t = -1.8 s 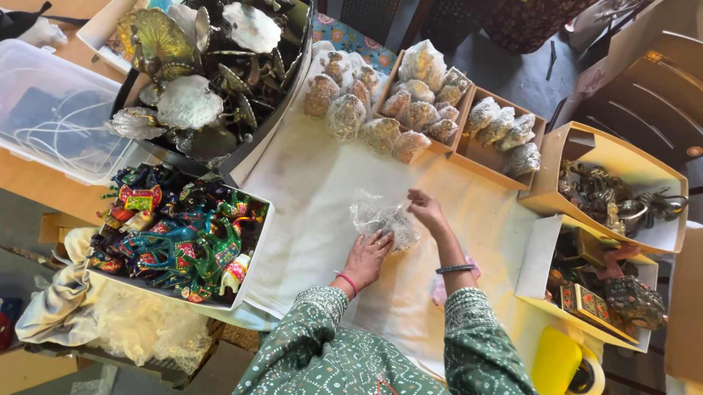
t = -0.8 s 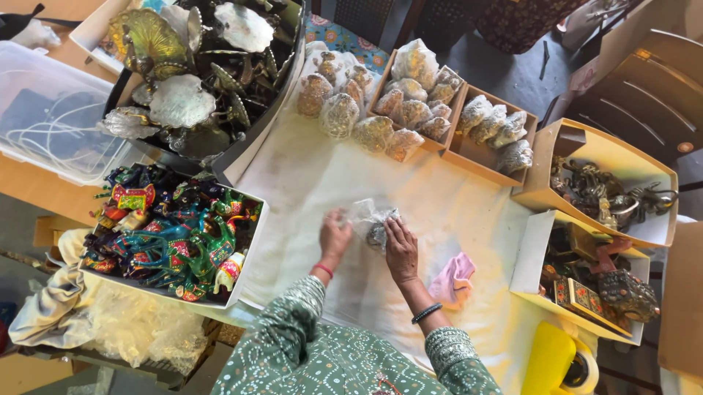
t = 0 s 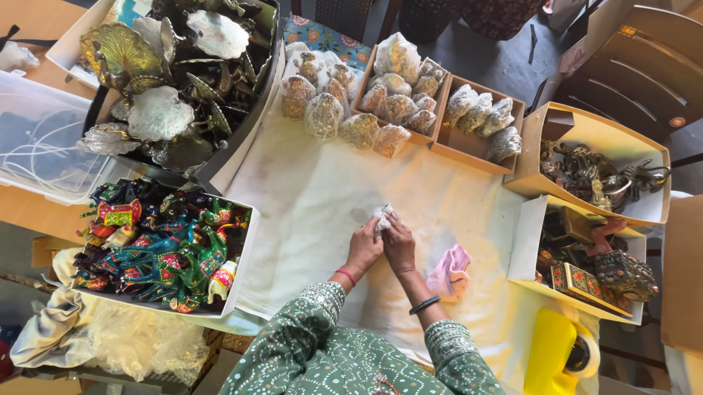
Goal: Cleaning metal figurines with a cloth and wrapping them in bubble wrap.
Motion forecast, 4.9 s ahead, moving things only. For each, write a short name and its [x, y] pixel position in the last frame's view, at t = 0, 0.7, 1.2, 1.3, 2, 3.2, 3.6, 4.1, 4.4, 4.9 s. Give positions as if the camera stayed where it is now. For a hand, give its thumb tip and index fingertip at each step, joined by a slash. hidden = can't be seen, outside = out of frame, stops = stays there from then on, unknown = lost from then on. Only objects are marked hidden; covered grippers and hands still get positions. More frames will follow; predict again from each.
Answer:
left hand: [379, 236]/[381, 218] [376, 256]/[385, 230] [373, 247]/[385, 223] [373, 246]/[385, 223] [373, 245]/[386, 219] [384, 230]/[386, 214] [379, 234]/[386, 219] [379, 236]/[383, 223] [383, 237]/[382, 224] [380, 243]/[392, 228]
right hand: [384, 229]/[383, 219] [389, 231]/[390, 222] [396, 227]/[399, 218] [392, 220]/[400, 200] [391, 236]/[397, 221] [391, 228]/[391, 226] [394, 237]/[389, 230] [386, 243]/[386, 234] [390, 233]/[393, 227] [404, 239]/[410, 234]

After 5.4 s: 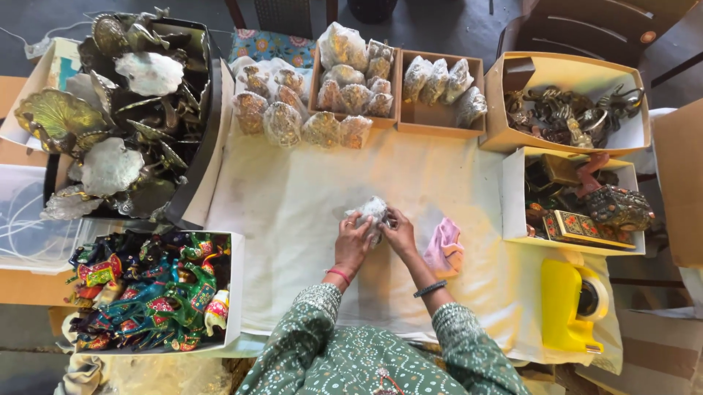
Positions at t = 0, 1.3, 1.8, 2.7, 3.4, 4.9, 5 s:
strip of clear tape: hidden hidden [588, 322] [596, 321] [583, 360] [372, 215] [370, 215]
left hand: [372, 238]/[370, 219] [372, 227]/[371, 215] [371, 227]/[369, 214] [379, 220]/[377, 215] [368, 225]/[369, 212] [371, 231]/[369, 221] [371, 231]/[371, 221]
right hand: [377, 224]/[386, 206] [493, 285]/[493, 281] [599, 324]/[597, 326] [601, 329]/[602, 326] [585, 359]/[580, 360] [372, 213]/[376, 218] [370, 214]/[376, 219]

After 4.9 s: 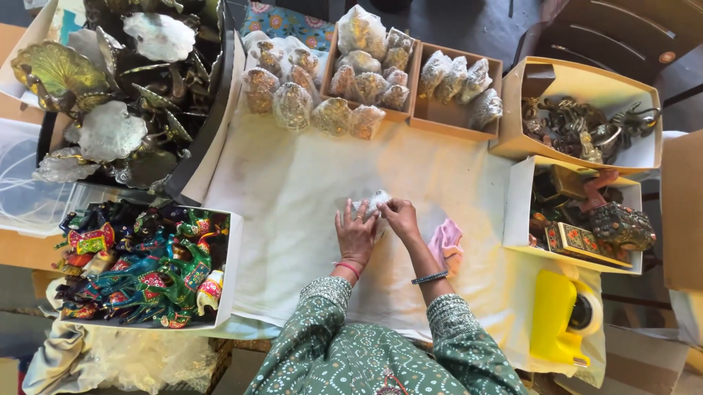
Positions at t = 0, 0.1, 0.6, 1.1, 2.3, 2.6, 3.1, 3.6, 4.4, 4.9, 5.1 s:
strip of clear tape: hidden hidden hidden hidden hidden hidden hidden hidden [577, 337] [571, 367] [569, 363]
left hand: [376, 222]/[376, 212] [377, 222]/[377, 211] [374, 223]/[376, 212] [375, 227]/[375, 215] [372, 225]/[374, 210] [371, 227]/[376, 208] [372, 229]/[377, 209] [381, 223]/[377, 211] [374, 217]/[367, 208] [369, 215]/[360, 206] [368, 215]/[359, 207]
right hand: [379, 204]/[382, 209] [377, 204]/[382, 210] [378, 211]/[383, 211] [378, 213]/[390, 212] [400, 209]/[397, 211] [388, 210]/[393, 209] [389, 209]/[391, 209] [423, 242]/[424, 237] [576, 342]/[574, 343] [573, 367]/[568, 371] [569, 367]/[564, 369]

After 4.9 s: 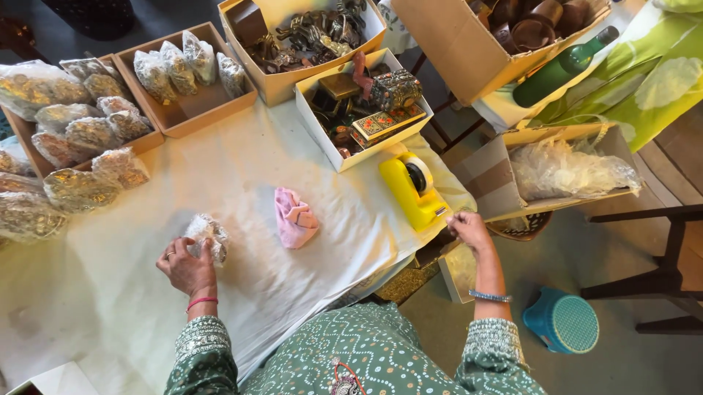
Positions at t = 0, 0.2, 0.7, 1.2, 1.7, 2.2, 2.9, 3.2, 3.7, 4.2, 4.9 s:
metal figurine in bubble wrap: [207, 238] [206, 240] [211, 240] [215, 239] [218, 238] [218, 238] [222, 236] [216, 246] [216, 266] [248, 274] [260, 182]
strip of clear tape: [447, 217] [445, 215] [363, 229] [225, 233] [229, 231] [226, 229] hidden hidden hidden hidden hidden
left hand: [210, 242]/[194, 243] [209, 243]/[193, 244] [215, 242]/[199, 242] [222, 245]/[203, 243] [222, 245]/[205, 244] [221, 245]/[205, 244] [223, 243]/[207, 243] [234, 251]/[200, 246] [201, 272]/[214, 260] [215, 253]/[244, 251] [208, 260]/[175, 266]
right hand: [448, 217]/[448, 222] [447, 218]/[446, 222] [363, 231]/[365, 232] [223, 235]/[232, 230] [230, 233]/[234, 226] [228, 230]/[235, 225] [243, 234]/[240, 231] [239, 254]/[230, 247] [247, 234]/[239, 226] [268, 260]/[253, 231] [267, 187]/[274, 173]

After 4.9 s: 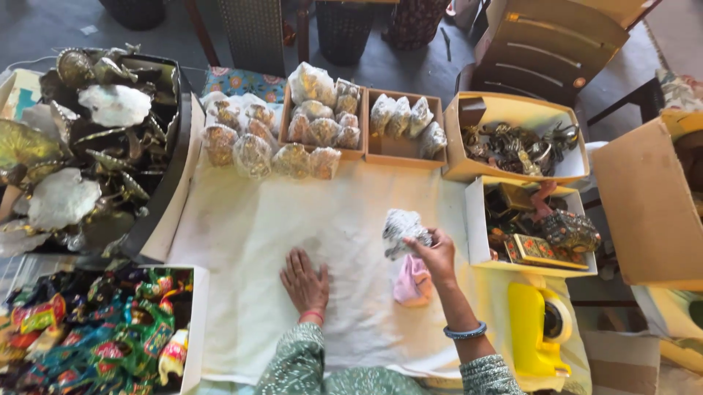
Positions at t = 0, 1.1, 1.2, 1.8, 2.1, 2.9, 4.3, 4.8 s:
metal figurine in bubble wrap: [404, 232] [420, 147] [419, 147] [417, 146] [425, 146] stops
pink cloth: [412, 281] [412, 281] [412, 281] [412, 281] [412, 281] [413, 306] [443, 300] [443, 300]
dark metal swan figurine: hidden [526, 138] [526, 138] [526, 138] [526, 138] hidden [548, 151] [548, 150]
right hand: [408, 239]/[418, 231] [410, 155]/[429, 147] [410, 154]/[429, 144] [411, 150]/[430, 138] [423, 162]/[435, 151] [419, 307]/[418, 286] [524, 149]/[537, 133] [524, 147]/[535, 129]

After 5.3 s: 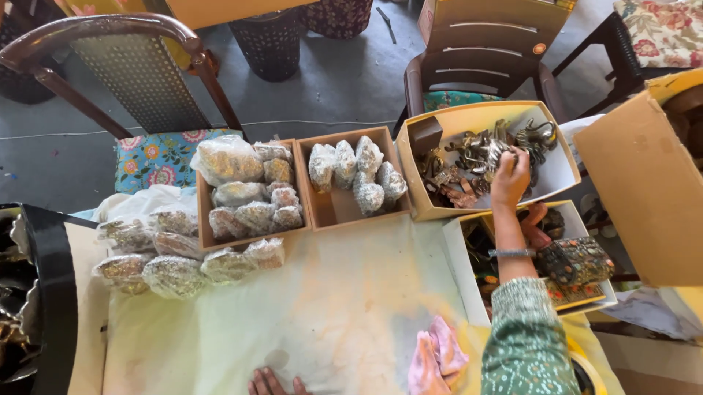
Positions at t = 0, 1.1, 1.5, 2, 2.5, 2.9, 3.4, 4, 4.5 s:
pink cloth: [435, 357] [428, 329] [403, 348] [341, 312] [354, 324] [362, 300] [361, 329] [328, 327] [369, 368]
dark metal swan figurine: [497, 153] [341, 371] [344, 367] [336, 366] [340, 362] [344, 367] [342, 370] [332, 377] [350, 375]
left hand: [286, 370]/[257, 362] outside/[297, 385] outside/[322, 357] [340, 389]/[328, 357] [342, 394]/[330, 356] outside/[328, 357] outside/[326, 354] outside/[309, 360] outside/[326, 360]
right hand: [499, 153]/[501, 150] [407, 372]/[431, 348] outside/[405, 389] [336, 370]/[337, 345] [350, 381]/[346, 363] [366, 345]/[362, 327] [365, 388]/[357, 372] [321, 382]/[328, 377] outside

